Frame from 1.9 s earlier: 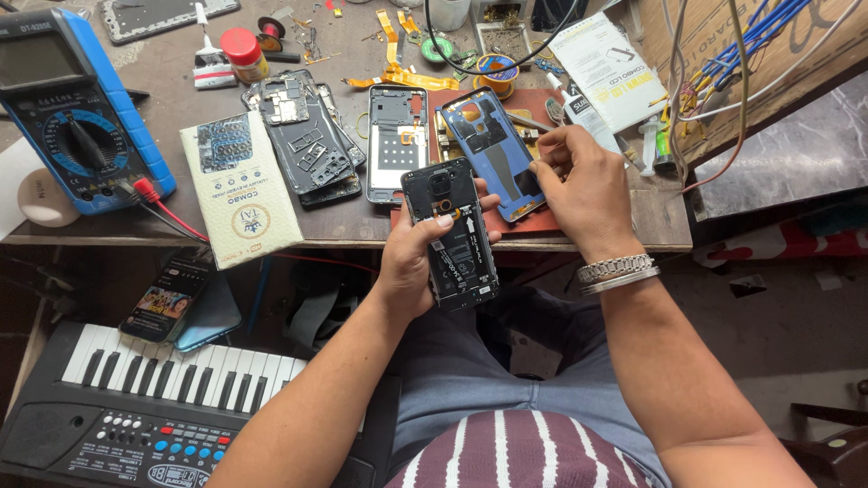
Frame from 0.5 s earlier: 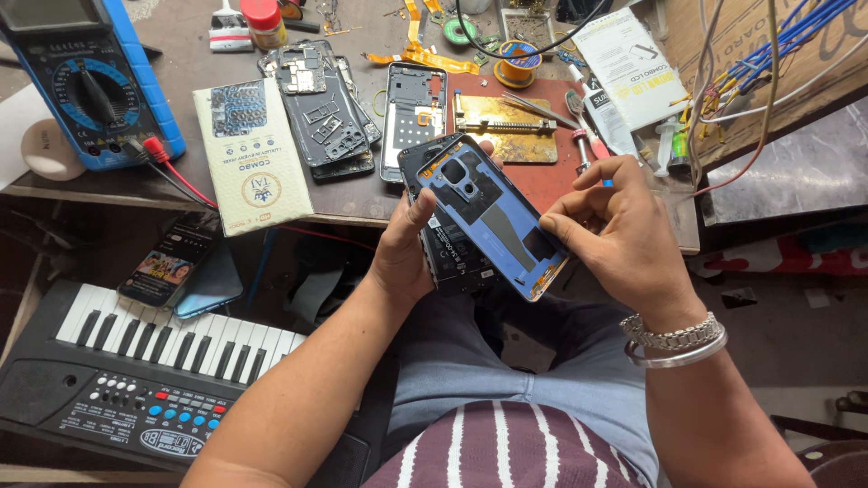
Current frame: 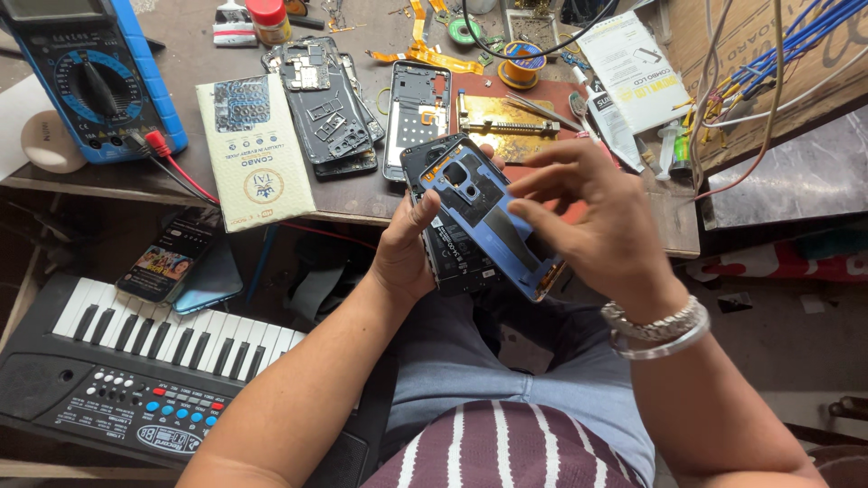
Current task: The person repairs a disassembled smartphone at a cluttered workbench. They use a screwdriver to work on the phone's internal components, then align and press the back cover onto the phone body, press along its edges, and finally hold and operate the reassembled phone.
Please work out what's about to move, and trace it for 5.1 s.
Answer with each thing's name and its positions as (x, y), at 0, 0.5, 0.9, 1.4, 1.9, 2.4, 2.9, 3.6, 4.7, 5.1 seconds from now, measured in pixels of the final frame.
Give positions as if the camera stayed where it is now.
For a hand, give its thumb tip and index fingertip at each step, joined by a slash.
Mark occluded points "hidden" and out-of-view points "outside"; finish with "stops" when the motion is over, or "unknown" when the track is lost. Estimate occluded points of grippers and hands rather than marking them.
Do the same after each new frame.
left hand: (429, 197)/(481, 149) (435, 200)/(471, 164) (437, 197)/(479, 155) (441, 201)/(486, 150) (450, 204)/(484, 153) (457, 206)/(487, 160) (459, 204)/(488, 160) (445, 196)/(486, 155) (451, 199)/(485, 164) (453, 196)/(478, 168)
right hand: (517, 207)/(533, 163) (475, 205)/(481, 168) (485, 201)/(528, 157) (499, 184)/(547, 145) (501, 175)/(543, 136) (500, 171)/(533, 131) (501, 177)/(518, 145) (504, 172)/(516, 152) (501, 177)/(508, 159) (502, 176)/(508, 158)

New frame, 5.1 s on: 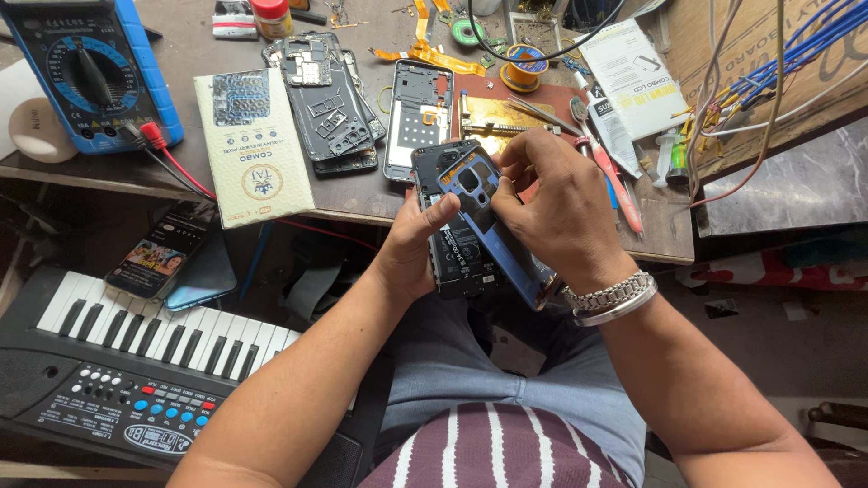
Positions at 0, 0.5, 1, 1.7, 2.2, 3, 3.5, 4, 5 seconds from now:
left hand: (453, 197)/(478, 170) (454, 198)/(485, 167) (454, 198)/(483, 168) (455, 200)/(478, 175) (453, 195)/(483, 165) (458, 198)/(483, 167) (458, 202)/(487, 166) (453, 197)/(489, 159) (444, 193)/(487, 151)
right hand: (502, 179)/(508, 161) (501, 176)/(510, 159) (499, 177)/(508, 162) (500, 179)/(509, 166) (499, 177)/(509, 164) (507, 180)/(515, 167) (501, 165)/(518, 156) (522, 156)/(536, 147) (565, 257)/(579, 234)

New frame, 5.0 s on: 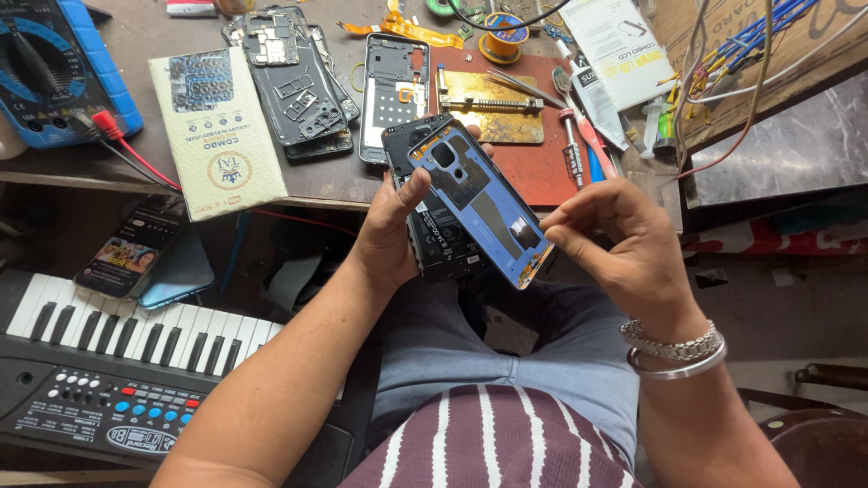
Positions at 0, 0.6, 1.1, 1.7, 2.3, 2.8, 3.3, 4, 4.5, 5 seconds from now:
left hand: (423, 176)/(468, 129) (414, 171)/(468, 131) (422, 175)/(466, 133) (431, 178)/(472, 136) (431, 179)/(472, 134) (432, 179)/(473, 134) (431, 180)/(472, 132) (436, 183)/(472, 132) (438, 184)/(471, 132) (445, 187)/(474, 134)
right hand: (553, 236)/(566, 212) (536, 262)/(543, 246) (509, 200)/(519, 193) (501, 179)/(516, 173) (508, 187)/(499, 173) (512, 187)/(505, 172) (508, 190)/(496, 177) (502, 180)/(503, 176) (500, 176)/(512, 172) (505, 173)/(518, 157)

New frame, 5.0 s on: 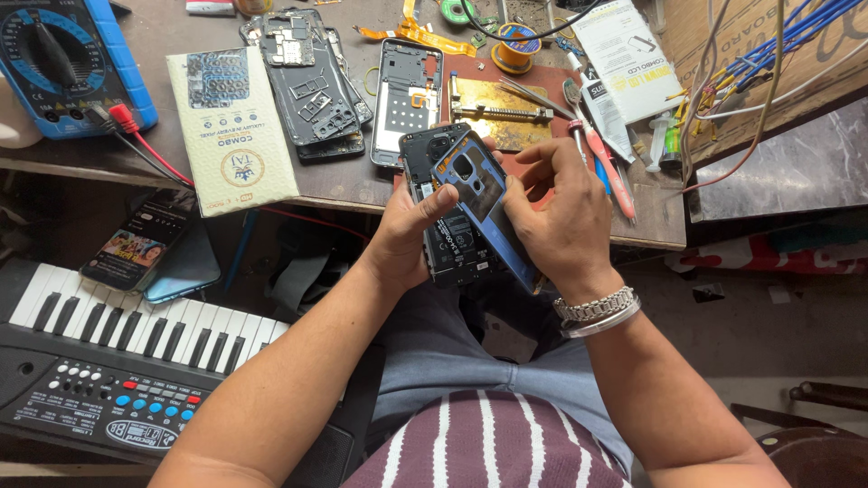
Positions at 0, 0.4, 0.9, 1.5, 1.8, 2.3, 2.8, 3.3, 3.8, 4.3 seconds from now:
black smartphone body: (448, 214) (444, 214) (446, 214) (441, 214) (442, 215) (446, 209) (451, 206) (451, 207) (445, 213) (462, 224)
blue phone back cover: (490, 210) (493, 211) (493, 212) (493, 209) (494, 210) (497, 216) (502, 217) (502, 216) (496, 215) (510, 217)
left hand: (454, 192)/(483, 140) (445, 189)/(483, 141) (451, 191)/(485, 142) (444, 183)/(483, 137) (443, 183)/(483, 137) (455, 190)/(474, 149) (465, 194)/(471, 159) (466, 194)/(476, 156) (441, 175)/(484, 137) (458, 167)/(498, 148)
right hand: (512, 180)/(526, 165) (519, 177)/(518, 165) (507, 178)/(509, 166) (525, 158)/(530, 145) (540, 151)/(546, 146) (501, 157)/(507, 144) (501, 158)/(500, 145) (502, 157)/(507, 145) (564, 197)/(546, 195) (560, 213)/(516, 205)

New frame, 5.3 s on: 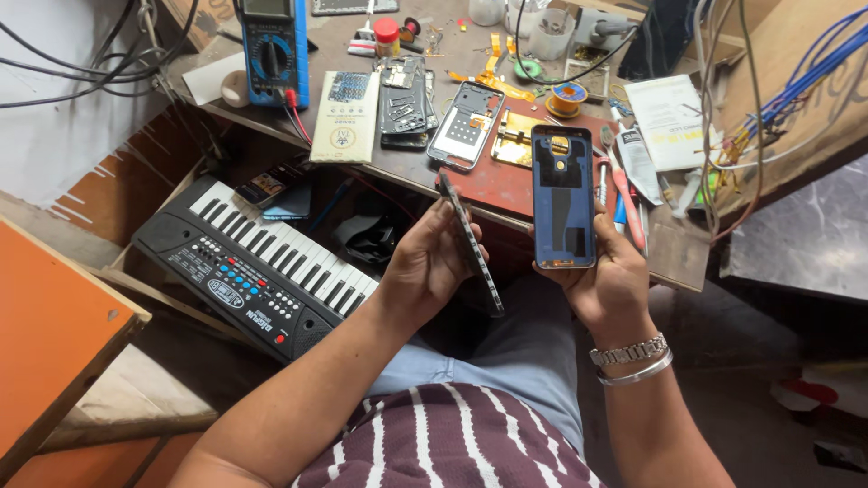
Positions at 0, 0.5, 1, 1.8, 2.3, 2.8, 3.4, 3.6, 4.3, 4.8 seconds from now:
black smartphone body: (469, 241) (472, 225) (514, 184) (516, 189) (515, 189) (522, 186) (534, 178) (533, 180) (524, 194) (518, 199)
blue phone back cover: (563, 197) (536, 197) (546, 201) hidden hidden hidden hidden hidden hidden hidden
left hand: (448, 194)/(463, 205) (467, 199)/(457, 152) (520, 164)/(517, 110) (528, 167)/(526, 115) (528, 167)/(535, 115) (531, 168)/(538, 113) (543, 160)/(560, 89) (547, 150)/(541, 98) (523, 139)/(543, 127) (514, 142)/(530, 131)
right hand: (604, 216)/(570, 198) (568, 219)/(544, 197) (552, 218)/(537, 190) (537, 220)/(528, 187) (534, 213)/(523, 184) (513, 207)/(517, 180) (520, 203)/(525, 171) (524, 204)/(527, 173) (518, 214)/(519, 185) (519, 220)/(516, 194)

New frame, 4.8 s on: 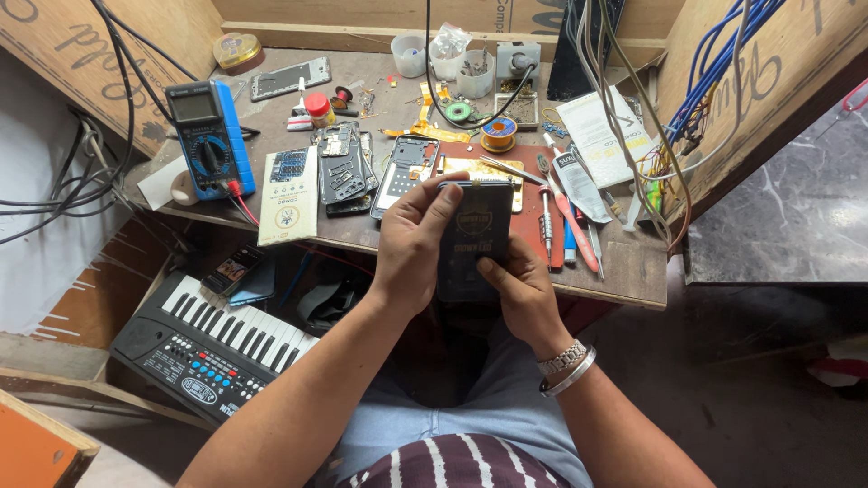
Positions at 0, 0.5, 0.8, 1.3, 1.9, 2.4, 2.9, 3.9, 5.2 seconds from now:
black smartphone body: (473, 241) (468, 240) (479, 252) (484, 256) (502, 279) (500, 277) (491, 280) (457, 263) (473, 282)
left hand: (451, 190)/(468, 175) (432, 212)/(454, 197) (450, 226)/(466, 209) (459, 234)/(472, 213) (489, 256)/(500, 238) (476, 247)/(494, 233) (473, 254)/(489, 243) (446, 239)/(440, 225) (464, 259)/(453, 235)
right hand: (482, 260)/(475, 235) (486, 257)/(486, 223) (538, 213)/(520, 186) (530, 221)/(522, 206) (506, 244)/(488, 229) (523, 226)/(500, 224) (529, 250)/(511, 233) (487, 269)/(482, 241) (476, 231)/(471, 217)

